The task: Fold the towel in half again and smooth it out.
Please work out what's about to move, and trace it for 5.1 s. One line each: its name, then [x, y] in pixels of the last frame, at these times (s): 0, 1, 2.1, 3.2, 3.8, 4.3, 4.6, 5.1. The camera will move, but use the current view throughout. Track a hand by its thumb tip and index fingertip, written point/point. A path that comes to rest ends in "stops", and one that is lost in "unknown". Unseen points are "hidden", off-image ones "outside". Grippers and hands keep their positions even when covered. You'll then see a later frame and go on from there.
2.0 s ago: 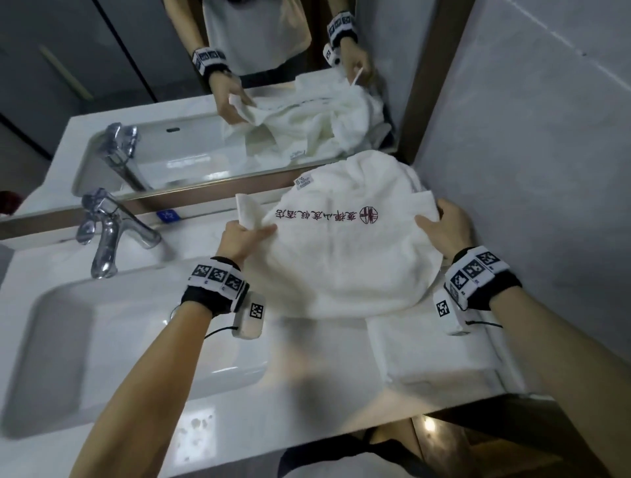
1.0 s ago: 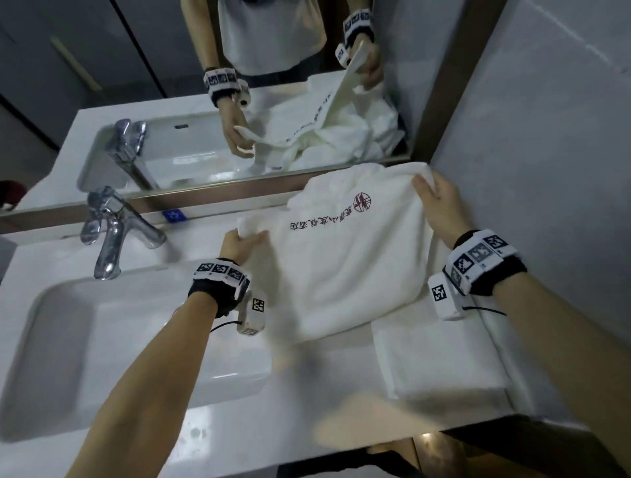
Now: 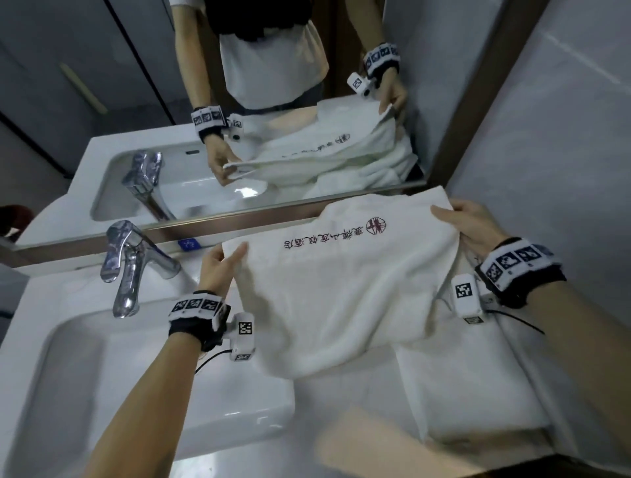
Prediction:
white towel with red logo: [340, 286] [342, 334] [343, 309] [349, 282] [352, 283] [351, 286] [343, 264] [358, 278]
left hand: [246, 244]/[246, 246] [236, 302]/[233, 302] [208, 284]/[211, 282] [224, 236]/[232, 224] [266, 249]/[265, 257] [259, 281]/[258, 288] [226, 253]/[230, 257] [269, 310]/[266, 322]
right hand: [430, 208]/[427, 207] [429, 270]/[423, 267] [442, 212]/[439, 214] [459, 192]/[454, 195] [432, 212]/[429, 223] [439, 229]/[425, 227] [451, 194]/[451, 204] [437, 270]/[440, 282]

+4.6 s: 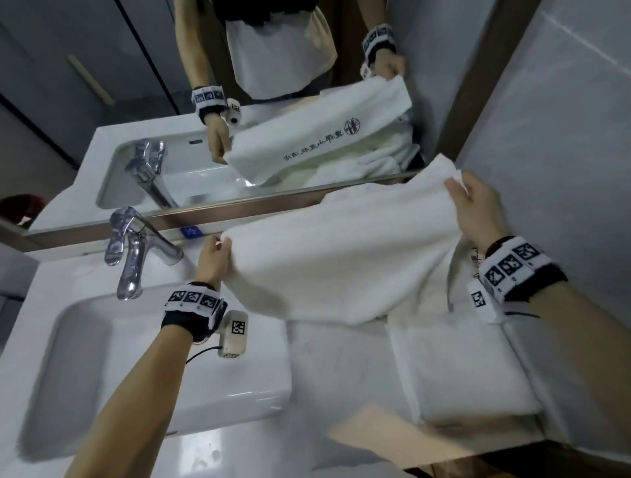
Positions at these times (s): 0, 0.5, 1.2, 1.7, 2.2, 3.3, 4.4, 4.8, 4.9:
white towel with red logo: [340, 251] [356, 265] [364, 288] [369, 298] [373, 311] [379, 329] [373, 311] [370, 310] [365, 304]
left hand: [226, 239]/[231, 243] [268, 295]/[266, 308] [271, 315]/[266, 329] [267, 336]/[266, 334] [280, 375]/[259, 368] [261, 402]/[259, 413] [265, 261]/[263, 272] [267, 253]/[255, 254] [260, 250]/[262, 246]
right hand: [449, 181]/[449, 192] [434, 258]/[437, 270] [445, 257]/[443, 261] [455, 310]/[451, 292] [465, 343]/[476, 339] [506, 373]/[518, 374] [432, 210]/[442, 219] [431, 210]/[431, 219] [439, 205]/[435, 206]

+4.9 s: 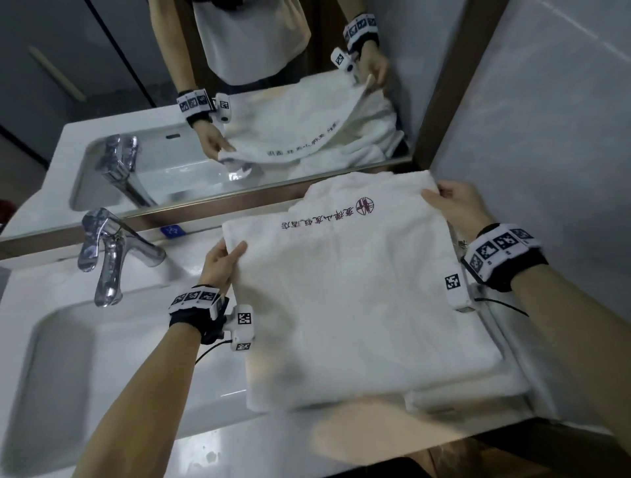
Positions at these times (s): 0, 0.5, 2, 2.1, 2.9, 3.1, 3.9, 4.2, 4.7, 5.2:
white towel with red logo: [355, 296] [364, 302] [362, 299] [361, 301] [352, 285] [350, 272] [348, 246] [348, 246] [353, 233] [380, 289]
left hand: [245, 247]/[247, 242] [251, 243]/[252, 248] [273, 381]/[270, 369] [267, 387]/[263, 376] [234, 320]/[233, 313] [224, 280]/[223, 280] [261, 236]/[251, 223] [265, 238]/[254, 227] [243, 238]/[238, 223] [241, 316]/[248, 294]
right hand: [424, 193]/[421, 194] [423, 194]/[422, 197] [456, 347]/[470, 330] [462, 354]/[476, 337] [462, 276]/[467, 277] [453, 226]/[459, 233] [416, 184]/[433, 178] [405, 196]/[418, 193] [433, 187]/[452, 182] [483, 252]/[494, 237]

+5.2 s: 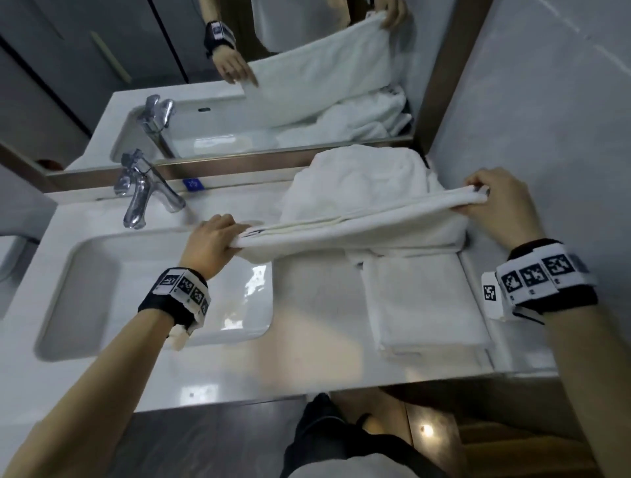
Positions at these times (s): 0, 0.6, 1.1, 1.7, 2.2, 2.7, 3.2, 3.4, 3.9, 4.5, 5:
white towel with red logo: [360, 232] [363, 298] [364, 298] [361, 294] [355, 292] [357, 295] [357, 297] [362, 295] [369, 296] [299, 312] [299, 309]
left hand: [240, 245]/[248, 228] [242, 363]/[270, 328] [297, 350]/[295, 335] [348, 300]/[328, 269] [346, 279]/[338, 254] [297, 302]/[274, 277] [264, 303]/[249, 293] [300, 299]/[290, 268] [362, 297]/[351, 271] [250, 288]/[265, 301] [269, 281]/[266, 294]
right hand: [453, 205]/[464, 192] [486, 319]/[464, 309] [425, 305]/[427, 281] [370, 294]/[369, 261] [363, 291]/[355, 262] [418, 283]/[423, 252] [437, 291]/[472, 285] [438, 290]/[457, 297] [421, 277]/[418, 256] [281, 292]/[288, 258] [316, 288]/[313, 268]

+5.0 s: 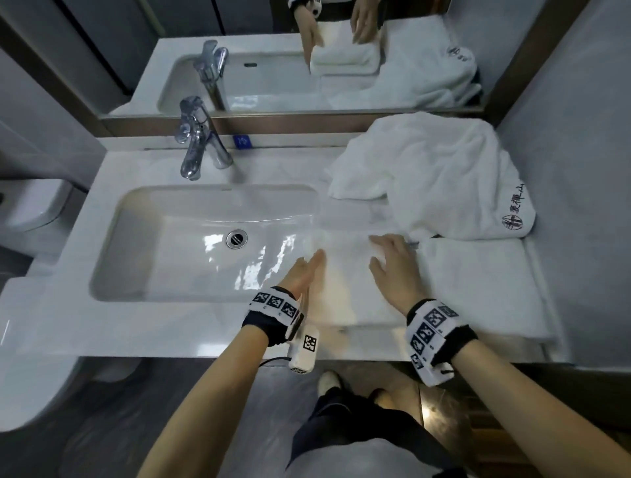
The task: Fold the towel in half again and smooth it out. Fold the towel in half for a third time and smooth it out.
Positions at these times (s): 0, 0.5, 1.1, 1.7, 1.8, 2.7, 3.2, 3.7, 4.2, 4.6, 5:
white towel with red logo: [353, 278] [356, 273] [382, 276] [486, 274] [482, 278] [475, 284] [489, 288] stops
white towel with red logo: [434, 174] [434, 174] [434, 174] [434, 174] [434, 174] [434, 174] [431, 164] [419, 160] [387, 155] [384, 162] [394, 156]
left hand: [323, 247]/[313, 261] [313, 251]/[311, 266] [345, 244]/[330, 252] [451, 250]/[425, 253] [450, 258]/[420, 257] [460, 281]/[459, 252] [433, 210]/[436, 184] [373, 161]/[373, 153] [382, 196]/[363, 167] [353, 168]/[367, 167] [330, 139]/[338, 142]
right hand: [371, 259]/[368, 238] [358, 259]/[365, 229] [419, 264]/[427, 256] [551, 266]/[562, 253] [548, 275]/[557, 252] [494, 273]/[506, 243] [506, 218]/[527, 208] [476, 166]/[460, 160] [411, 158]/[413, 163] [445, 171]/[451, 158] [499, 100]/[497, 104]

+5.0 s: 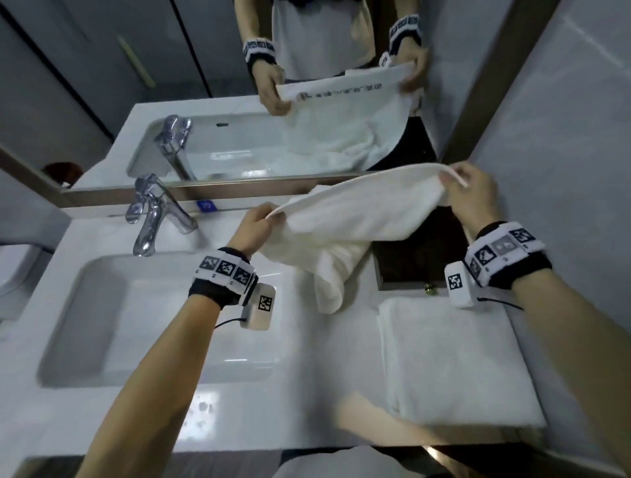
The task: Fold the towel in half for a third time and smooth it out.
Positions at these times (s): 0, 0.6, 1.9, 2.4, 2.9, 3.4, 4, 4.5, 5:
white towel with red logo: [350, 222] [351, 254] [364, 228] [349, 241] [324, 243] [314, 278] [313, 281] [311, 283] [303, 260]
left hand: [279, 215]/[286, 218] [276, 254]/[275, 258] [269, 218]/[270, 219] [251, 243]/[254, 245] [236, 247]/[230, 250] [206, 244]/[201, 247] [221, 253]/[216, 258] [231, 260]/[226, 263] [195, 251]/[189, 254]
right hand: [439, 175]/[439, 177] [414, 185]/[416, 186] [426, 182]/[434, 195] [387, 200]/[386, 200] [341, 200]/[346, 199] [334, 258]/[342, 261] [288, 240]/[292, 241] [278, 251]/[291, 249] [338, 195]/[335, 193]

